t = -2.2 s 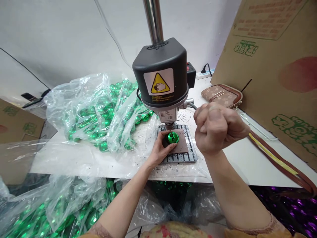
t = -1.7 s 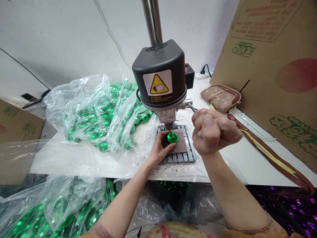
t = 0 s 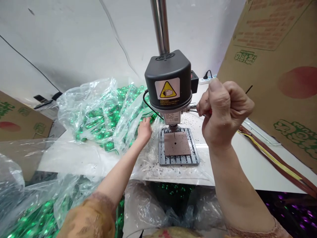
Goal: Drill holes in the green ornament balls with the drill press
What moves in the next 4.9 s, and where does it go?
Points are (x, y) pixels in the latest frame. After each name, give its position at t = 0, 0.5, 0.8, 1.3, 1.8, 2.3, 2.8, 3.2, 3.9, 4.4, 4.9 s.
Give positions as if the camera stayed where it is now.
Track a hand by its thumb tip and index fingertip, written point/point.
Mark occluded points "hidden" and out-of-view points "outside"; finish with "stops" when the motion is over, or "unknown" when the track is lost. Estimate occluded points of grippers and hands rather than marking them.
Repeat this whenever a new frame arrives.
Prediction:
green ornament ball: hidden (157, 125) (170, 141) (176, 140) (175, 140) (176, 140) (177, 140) (176, 140) (190, 193) (184, 190) hidden
left hand: (151, 124)/(154, 122) (157, 124)/(155, 120) (170, 142)/(168, 135) (178, 145)/(173, 135) (180, 144)/(174, 134) (180, 144)/(174, 134) (180, 144)/(174, 134) (180, 144)/(174, 134) (189, 198)/(191, 190) (167, 162)/(171, 157) (155, 128)/(151, 122)
right hand: (209, 82)/(214, 113) (211, 85)/(214, 115) (212, 84)/(215, 114) (213, 85)/(218, 116) (212, 89)/(214, 120) (211, 107)/(215, 131) (207, 116)/(214, 136) (204, 123)/(215, 141) (208, 76)/(216, 108) (210, 80)/(214, 111) (211, 84)/(213, 113)

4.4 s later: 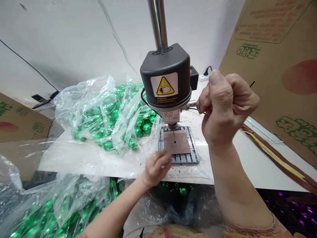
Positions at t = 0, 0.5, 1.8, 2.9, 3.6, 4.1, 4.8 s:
green ornament ball: (147, 128) (146, 125) (174, 136) (177, 138) (177, 138) (178, 137) (174, 140)
left hand: (167, 161)/(170, 157) (153, 127)/(150, 120) (174, 139)/(170, 129) (179, 143)/(172, 133) (179, 143)/(172, 134) (179, 143)/(172, 134) (178, 144)/(170, 135)
right hand: (210, 74)/(215, 109) (211, 79)/(214, 111) (213, 84)/(219, 116) (214, 85)/(218, 115) (212, 103)/(214, 129) (205, 115)/(214, 136) (209, 77)/(216, 111)

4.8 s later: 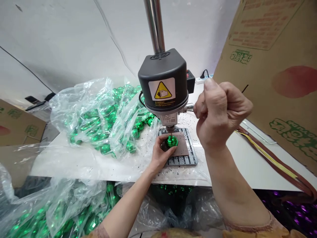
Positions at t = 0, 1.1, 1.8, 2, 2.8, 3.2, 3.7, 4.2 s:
green ornament ball: hidden hidden (146, 121) (158, 132) (172, 141) stops
left hand: (176, 146)/(168, 137) (186, 217)/(190, 208) (150, 119)/(150, 115) (156, 129)/(157, 123) (175, 145)/(170, 134) stops
right hand: (205, 81)/(212, 114) (207, 84)/(210, 116) (208, 87)/(210, 118) (210, 87)/(210, 118) (210, 89)/(211, 120) (209, 92)/(210, 122) (206, 109)/(213, 132) (203, 116)/(212, 137)

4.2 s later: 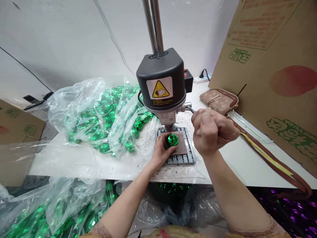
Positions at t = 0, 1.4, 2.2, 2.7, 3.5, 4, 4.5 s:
green ornament ball: (173, 140) (185, 198) hidden hidden hidden hidden hidden
green ornament ball: hidden hidden (136, 119) (163, 139) (171, 139) stops
left hand: (176, 145)/(171, 134) (185, 209)/(194, 208) (142, 124)/(143, 122) (163, 138)/(163, 133) (175, 143)/(170, 133) stops
right hand: (200, 115)/(210, 136) (203, 80)/(208, 111) (204, 87)/(207, 118) (204, 90)/(209, 119) (203, 87)/(209, 118) (205, 95)/(208, 124) (203, 107)/(212, 130)

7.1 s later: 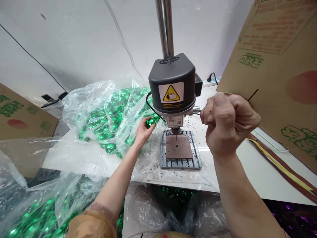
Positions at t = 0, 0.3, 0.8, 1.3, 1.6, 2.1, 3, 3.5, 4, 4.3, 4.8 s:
green ornament ball: (150, 123) (170, 143) (178, 143) (179, 143) (179, 143) (179, 143) (178, 144) (185, 185) (189, 198) hidden hidden
left hand: (155, 125)/(153, 119) (170, 145)/(167, 137) (179, 147)/(175, 136) (182, 148)/(175, 137) (182, 148)/(175, 137) (182, 148)/(176, 137) (182, 148)/(175, 137) (187, 194)/(183, 177) (183, 210)/(189, 209) (152, 131)/(155, 128) (153, 122)/(152, 118)
right hand: (215, 96)/(220, 126) (216, 97)/(220, 124) (217, 98)/(217, 126) (215, 82)/(217, 116) (216, 105)/(216, 132) (213, 115)/(218, 138) (208, 126)/(217, 146) (215, 85)/(220, 115) (216, 87)/(222, 119) (216, 91)/(220, 121) (217, 96)/(219, 124)

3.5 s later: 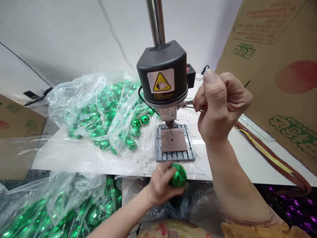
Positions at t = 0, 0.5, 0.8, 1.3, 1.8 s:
green ornament ball: (178, 176) (183, 187) hidden hidden hidden
green ornament ball: (145, 120) (145, 120) (144, 120) (148, 119) (155, 137)
left hand: (182, 185)/(178, 169) (178, 199)/(183, 198) (147, 126)/(149, 123) (147, 117)/(146, 113) (152, 131)/(159, 133)
right hand: (206, 71)/(212, 105) (208, 74)/(213, 108) (207, 79)/(211, 111) (208, 83)/(210, 114) (208, 83)/(210, 114)

